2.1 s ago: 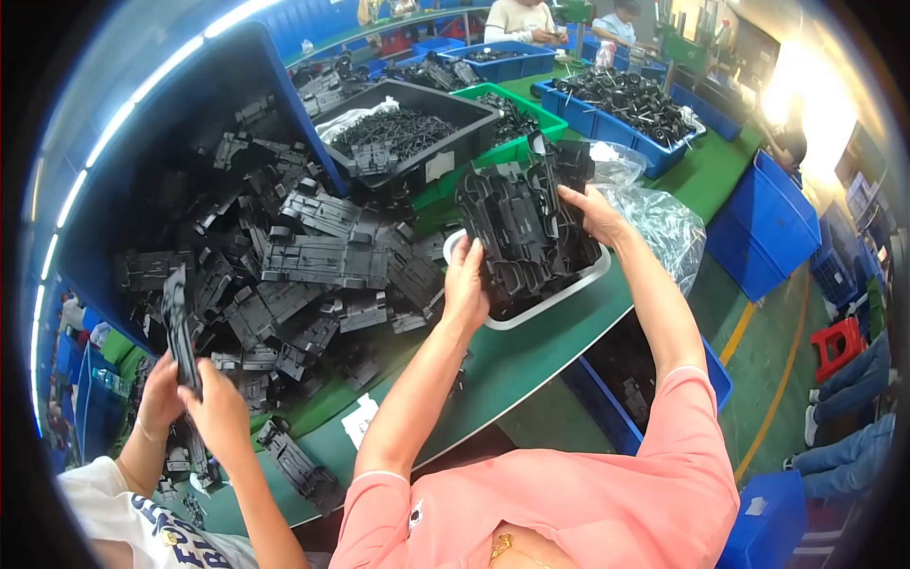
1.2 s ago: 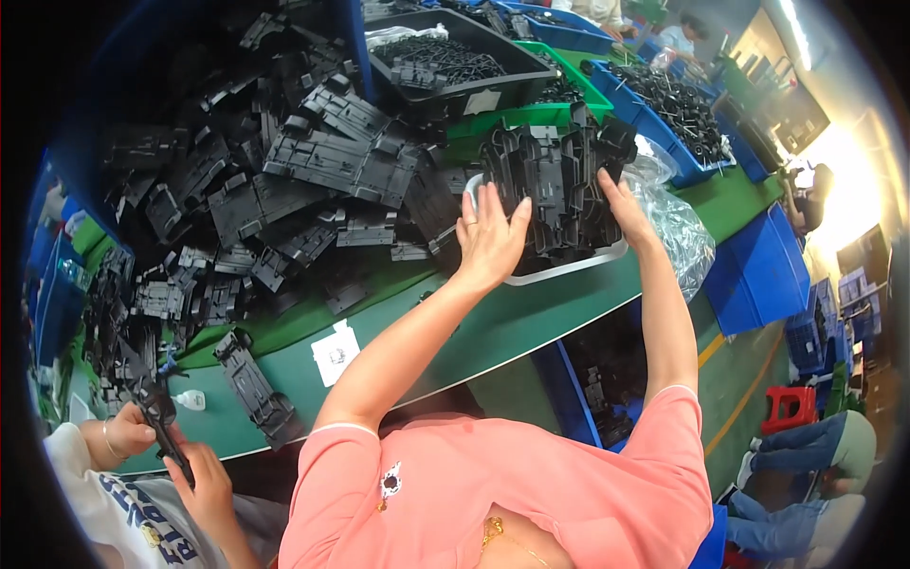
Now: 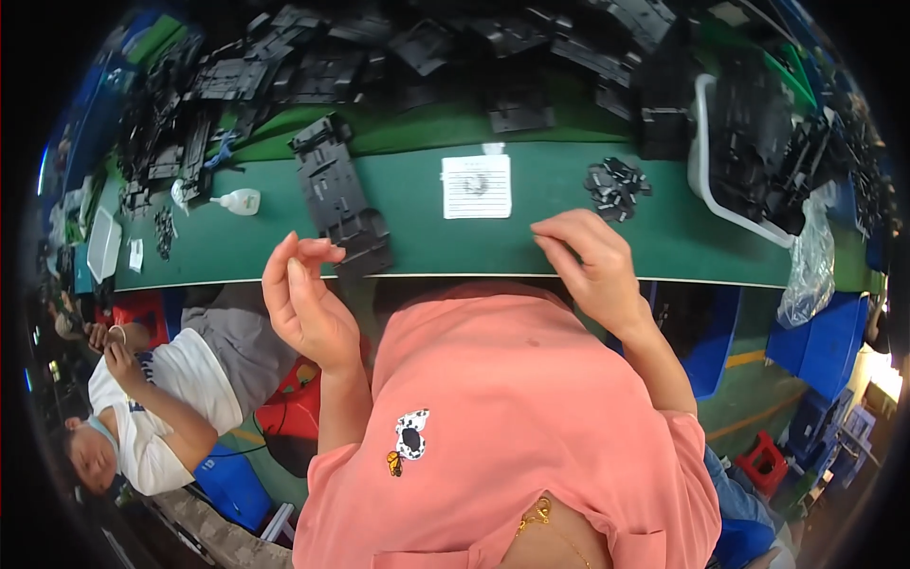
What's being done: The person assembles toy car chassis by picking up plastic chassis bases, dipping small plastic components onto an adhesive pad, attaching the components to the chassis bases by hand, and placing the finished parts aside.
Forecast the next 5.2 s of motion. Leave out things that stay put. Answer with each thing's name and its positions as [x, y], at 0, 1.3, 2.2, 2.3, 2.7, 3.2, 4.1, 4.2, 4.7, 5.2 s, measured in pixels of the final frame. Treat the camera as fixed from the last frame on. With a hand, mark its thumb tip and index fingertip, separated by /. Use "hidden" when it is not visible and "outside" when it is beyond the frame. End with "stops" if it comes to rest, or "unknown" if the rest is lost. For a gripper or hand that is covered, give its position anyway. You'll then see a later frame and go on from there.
black toy car chassis base: [340, 196] [335, 209] [337, 220] [340, 222] [355, 228] [347, 231] [365, 215] stops
small black plastic piece: hidden hidden hidden hidden hidden [610, 211] [568, 201] [540, 195] [483, 179] [478, 175]
left hand: [289, 270]/[289, 232] [307, 226]/[297, 206] [259, 231]/[372, 168] [263, 223]/[379, 169] [278, 221]/[380, 172] [270, 228]/[344, 175] [301, 212]/[371, 168] [305, 209]/[376, 167] [303, 209]/[386, 175] [307, 208]/[388, 173]
right hand: [549, 240]/[546, 230] [426, 275]/[423, 226] [477, 279]/[462, 264] [478, 282]/[463, 268] [472, 299]/[459, 279] [618, 223]/[620, 209] [577, 202]/[577, 192] [547, 198]/[547, 188] [496, 180]/[498, 173] [496, 179]/[492, 171]

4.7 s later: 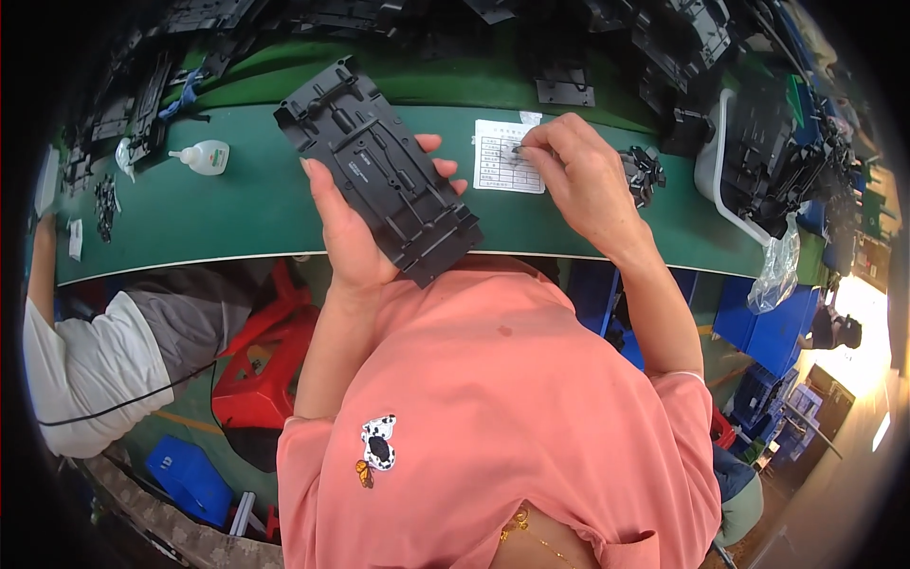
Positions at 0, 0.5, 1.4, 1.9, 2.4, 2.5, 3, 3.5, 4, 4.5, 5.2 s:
black toy car chassis base: [380, 171] [379, 171] [383, 172] [382, 170] [382, 172] [378, 172] [385, 164] [401, 164] [410, 165] [404, 142] [352, 136]
small black plastic piece: [518, 149] [513, 144] [532, 145] [526, 152] [512, 149] [510, 149] [472, 262] [457, 270] [443, 278] [452, 277] [419, 263]
left hand: [297, 165]/[410, 130] [303, 163]/[412, 128] [305, 162]/[418, 133] [304, 161]/[414, 128] [306, 160]/[414, 130] [303, 162]/[411, 131] [296, 144]/[409, 105] [312, 135]/[432, 104] [314, 134]/[436, 105] [335, 126]/[461, 121] [245, 137]/[410, 83]
right hand: [533, 153]/[535, 146] [533, 152]/[530, 143] [545, 140]/[541, 141] [538, 147]/[535, 148] [528, 157]/[531, 146] [533, 154]/[532, 143] [499, 273]/[487, 260] unknown

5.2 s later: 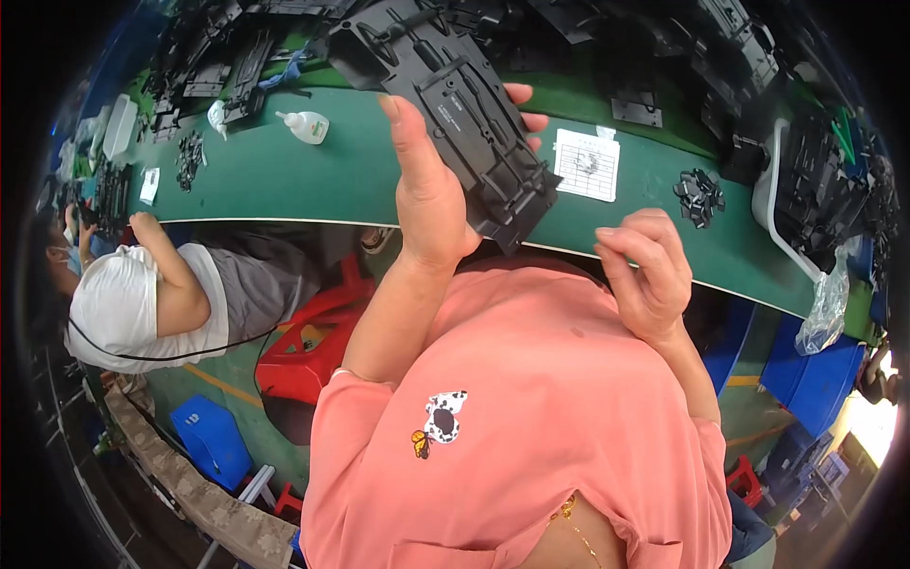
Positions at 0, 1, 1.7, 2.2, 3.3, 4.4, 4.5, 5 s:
black toy car chassis base: [455, 121] hidden [449, 118] [162, 74] [197, 2] hidden hidden hidden
black toy car chassis base: hidden hidden outside outside outside outside outside [378, 56]
small black plastic piece: [500, 239] [522, 242] hidden hidden hidden hidden hidden hidden
right hand: [599, 245]/[608, 230] [535, 241]/[528, 269] [579, 239]/[576, 248] [638, 227]/[639, 231] [639, 232]/[643, 238] [631, 224]/[636, 230] stops

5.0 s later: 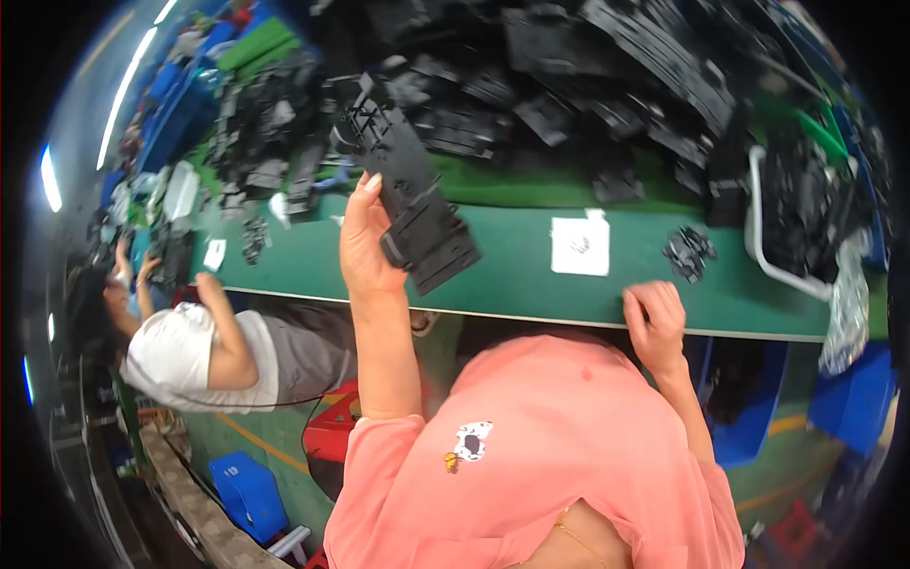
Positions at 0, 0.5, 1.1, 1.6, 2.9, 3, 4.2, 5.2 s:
black toy car chassis base: [407, 185] [442, 230] [423, 242] [483, 263] [490, 265] stops
small black plastic piece: hidden hidden hidden hidden [643, 257] [640, 256] hidden [586, 242]
left hand: [370, 179]/[381, 168] [440, 215]/[491, 177] [373, 246]/[462, 188] [376, 249]/[474, 193] [435, 250]/[507, 221] [436, 250]/[508, 220] [446, 244]/[515, 220] [452, 242]/[516, 221]
right hand: [629, 295]/[633, 299] [671, 303]/[672, 301] [666, 305]/[668, 305] [707, 297]/[710, 292] [657, 257]/[651, 256] [652, 256]/[647, 256] unknown

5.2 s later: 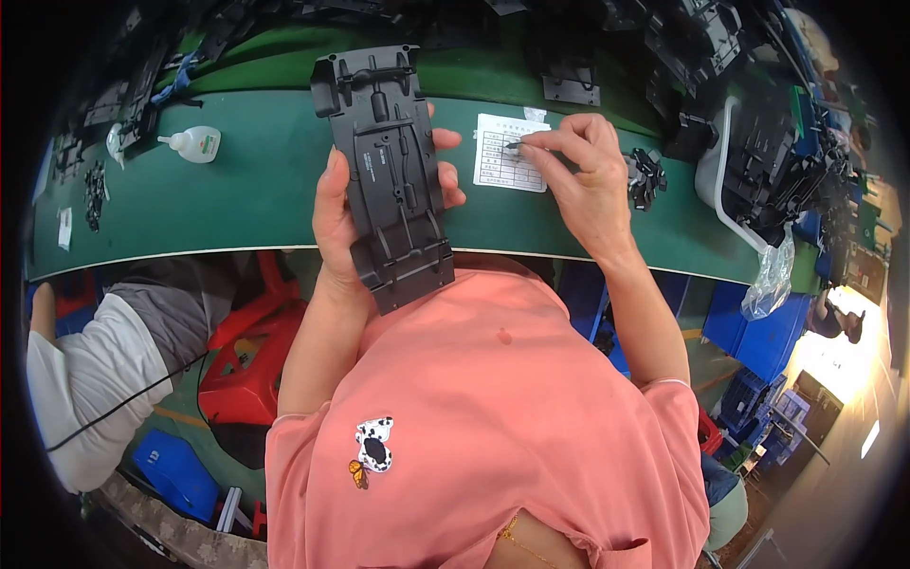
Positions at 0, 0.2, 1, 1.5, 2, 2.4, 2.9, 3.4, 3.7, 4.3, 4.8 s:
black toy car chassis base: [385, 176] [386, 177] [386, 171] [380, 173] [369, 179] [369, 185] [377, 187] [344, 205] [362, 200] [372, 164] [368, 164]
small black plastic piece: [515, 145] [515, 148] [520, 148] [551, 153] [489, 248] [483, 254] [476, 253] [485, 260] [488, 258] hidden hidden
left hand: [324, 146]/[423, 111] [324, 146]/[422, 111] [319, 145]/[419, 110] [290, 147]/[410, 107] [254, 162]/[403, 94] [248, 173]/[408, 97] [236, 194]/[398, 89] [220, 312]/[417, 142] [247, 326]/[430, 147] [261, 173]/[374, 98] [267, 166]/[372, 100]
right hand: [533, 155]/[534, 142] [532, 157]/[536, 148] [549, 163]/[541, 150] [561, 164]/[556, 160] [524, 272]/[512, 253] [519, 289]/[502, 256] [515, 284]/[496, 254] [502, 266]/[493, 283] [504, 266]/[493, 281] [626, 209]/[633, 205] [627, 202]/[633, 198]

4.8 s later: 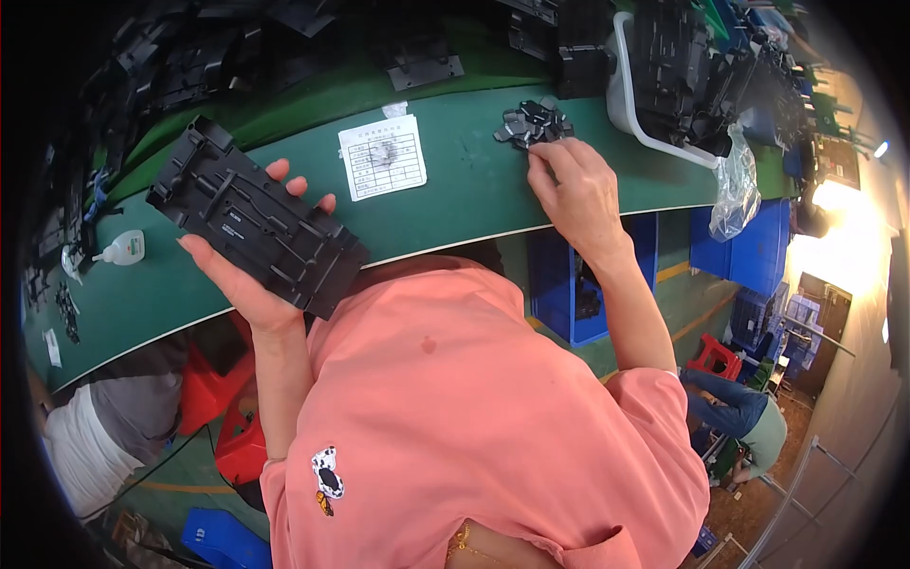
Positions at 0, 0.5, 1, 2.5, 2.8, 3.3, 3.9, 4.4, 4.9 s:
small black plastic piece: [529, 149] [527, 159] [415, 156] [384, 149] [385, 142] [387, 142] [395, 151] [389, 154] [408, 149]
left hand: [176, 253]/[244, 161] [177, 246]/[246, 155] [188, 231]/[267, 152] [194, 225]/[277, 152] unknown
right hand: [535, 162]/[540, 155] [539, 161]/[542, 156] [441, 156]/[437, 147] [404, 146]/[403, 138] [406, 141]/[405, 133] [407, 143]/[407, 136] [414, 154]/[411, 147] [423, 168]/[408, 154] [425, 141]/[427, 147]

